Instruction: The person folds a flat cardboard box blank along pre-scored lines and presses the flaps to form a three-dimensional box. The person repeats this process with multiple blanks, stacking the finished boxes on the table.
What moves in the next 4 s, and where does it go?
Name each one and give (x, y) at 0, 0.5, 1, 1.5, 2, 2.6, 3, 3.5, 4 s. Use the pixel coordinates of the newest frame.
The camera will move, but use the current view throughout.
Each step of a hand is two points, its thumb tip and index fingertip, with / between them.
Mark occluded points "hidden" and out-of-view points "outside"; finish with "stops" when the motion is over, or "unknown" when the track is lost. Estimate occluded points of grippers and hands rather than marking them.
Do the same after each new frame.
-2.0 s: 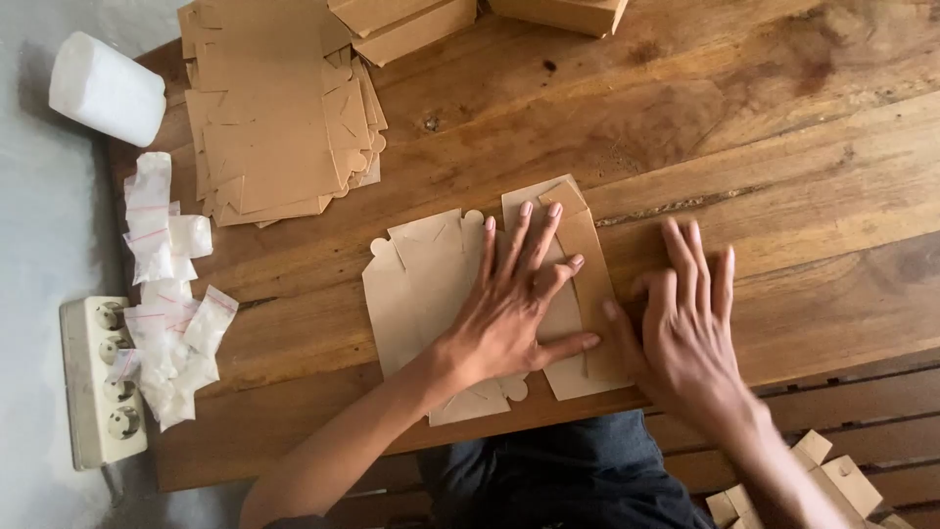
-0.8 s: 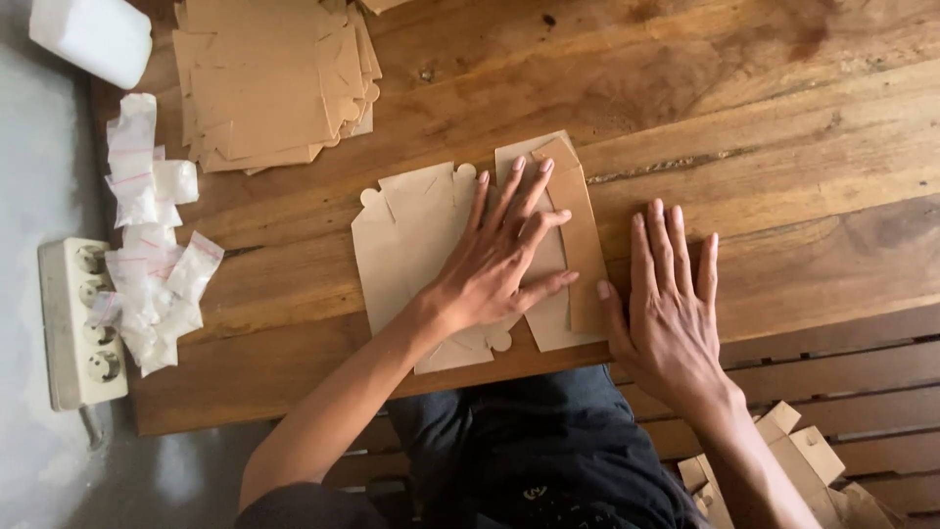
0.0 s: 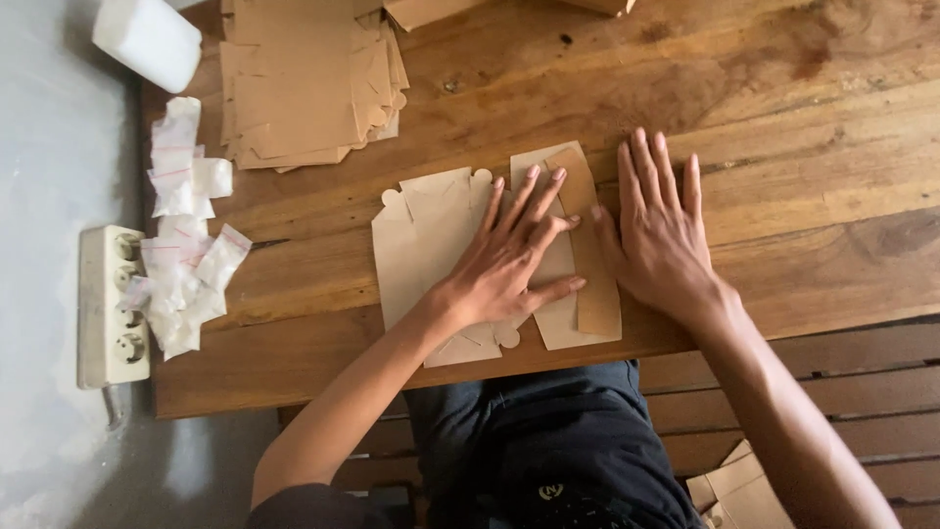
flat cardboard box blank: (499, 254) (496, 253) (499, 255) (498, 253) (497, 253) (494, 253) (496, 254) (495, 254) (522, 263)
left hand: (586, 288)/(572, 225) (585, 286)/(571, 226) (586, 286)/(570, 229) (584, 287)/(572, 225) (584, 289)/(572, 223) (582, 285)/(571, 219) (578, 290)/(570, 230) (517, 219)/(520, 183) (382, 160)/(474, 203)
right hand: (592, 212)/(621, 147) (601, 284)/(635, 215) (579, 181)/(611, 119) (597, 263)/(617, 198) (594, 252)/(619, 186) (591, 233)/(608, 167) (583, 175)/(606, 112) (630, 227)/(554, 220) (620, 267)/(626, 212)

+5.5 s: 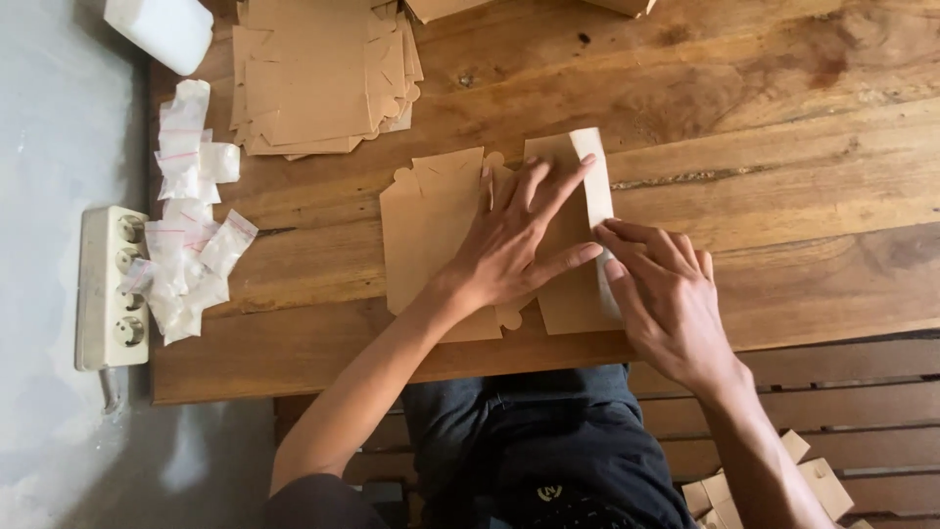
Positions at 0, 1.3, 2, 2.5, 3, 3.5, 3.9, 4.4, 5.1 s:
left hand: (595, 253)/(584, 156) (604, 284)/(583, 173) (600, 282)/(579, 175) (599, 281)/(580, 171) (597, 281)/(580, 173) (598, 281)/(582, 173) (597, 281)/(580, 174) (598, 280)/(581, 173) (593, 264)/(577, 172)
right hand: (611, 267)/(595, 234) (600, 200)/(628, 137) (599, 242)/(631, 178) (603, 162)/(633, 102) (606, 268)/(612, 191) (596, 174)/(609, 105) (605, 276)/(604, 193) (595, 214)/(599, 134) (601, 246)/(610, 180)

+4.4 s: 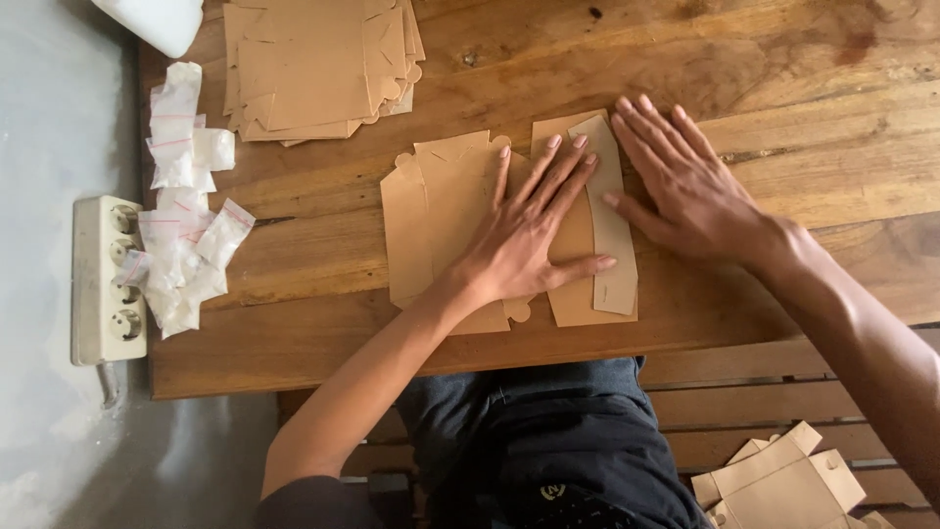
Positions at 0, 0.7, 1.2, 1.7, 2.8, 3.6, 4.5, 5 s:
flat cardboard box blank: (510, 225) (505, 223) (510, 222) (510, 225) (508, 153) (543, 162) (538, 160) (537, 165)
left hand: (609, 267)/(592, 154) (605, 250)/(588, 152) (606, 248)/(589, 152) (520, 199)/(517, 130) (361, 332)/(290, 292) (565, 235)/(545, 156) (607, 331)/(602, 265) (631, 365)/(598, 266)
right hand: (607, 196)/(612, 111) (614, 231)/(624, 160) (615, 137)/(636, 71) (625, 253)/(562, 215) (649, 160)/(668, 158) (688, 203)/(685, 201) (605, 287)/(608, 272) (617, 287)/(610, 277)

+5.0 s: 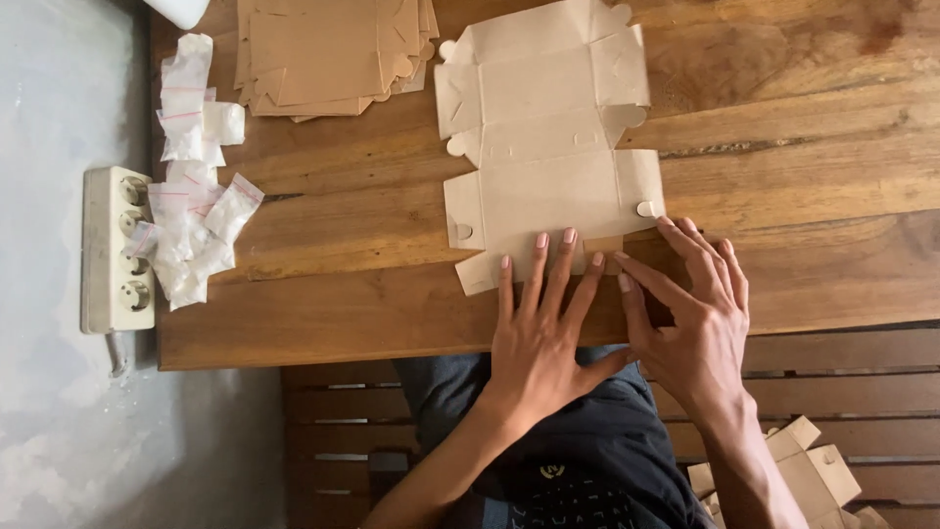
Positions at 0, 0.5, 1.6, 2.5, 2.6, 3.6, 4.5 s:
left hand: (634, 355)/(605, 255) (620, 348)/(602, 264) (602, 347)/(600, 262) (600, 346)/(597, 260) (600, 348)/(598, 261) (577, 312)/(593, 269) (573, 309)/(588, 270)
right hand: (623, 276)/(617, 267) (621, 274)/(691, 204) (621, 271)/(705, 203) (620, 265)/(686, 197) (621, 276)/(688, 206) (609, 270)/(655, 186) (603, 231)/(650, 147)

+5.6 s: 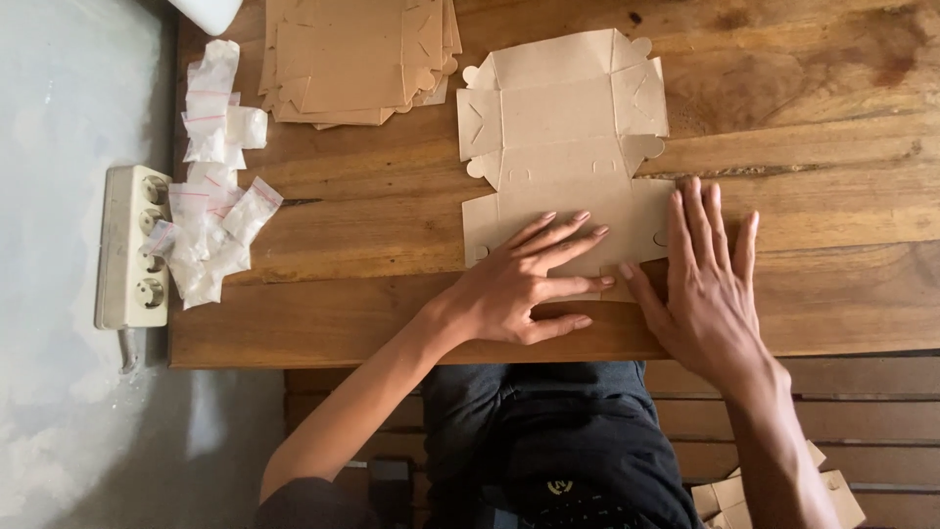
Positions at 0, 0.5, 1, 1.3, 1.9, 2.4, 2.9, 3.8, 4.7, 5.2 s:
left hand: (586, 325)/(607, 286) (494, 309)/(466, 261) (499, 312)/(481, 281) (517, 302)/(518, 277) (501, 255)/(466, 205) (522, 301)/(468, 205) (514, 259)/(458, 176) (508, 284)/(449, 203) (513, 308)/(454, 221) (506, 252)/(466, 170)
right hand: (626, 269)/(676, 188) (623, 272)/(658, 203) (555, 285)/(562, 223) (543, 285)/(559, 223) (537, 298)/(517, 256) stops

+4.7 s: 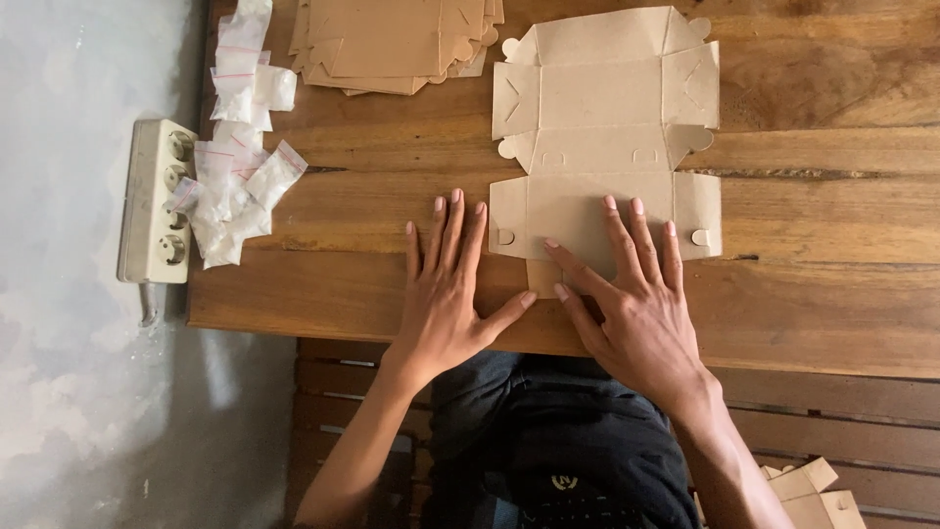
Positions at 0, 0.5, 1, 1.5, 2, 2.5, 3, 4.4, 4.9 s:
left hand: (532, 298)/(479, 203) (530, 240)/(496, 151) (532, 271)/(475, 219) (538, 277)/(480, 221) (532, 228)/(470, 177) (540, 294)/(488, 229) (515, 288)/(531, 268) (573, 262)/(543, 235) (641, 315)/(653, 251)
right hand: (562, 290)/(546, 241) (560, 289)/(545, 243) (561, 288)/(546, 240) (560, 290)/(548, 242) (560, 289)/(547, 240) (565, 289)/(559, 233) (710, 296)/(645, 266) (648, 279)/(659, 257) (651, 277)/(663, 260)

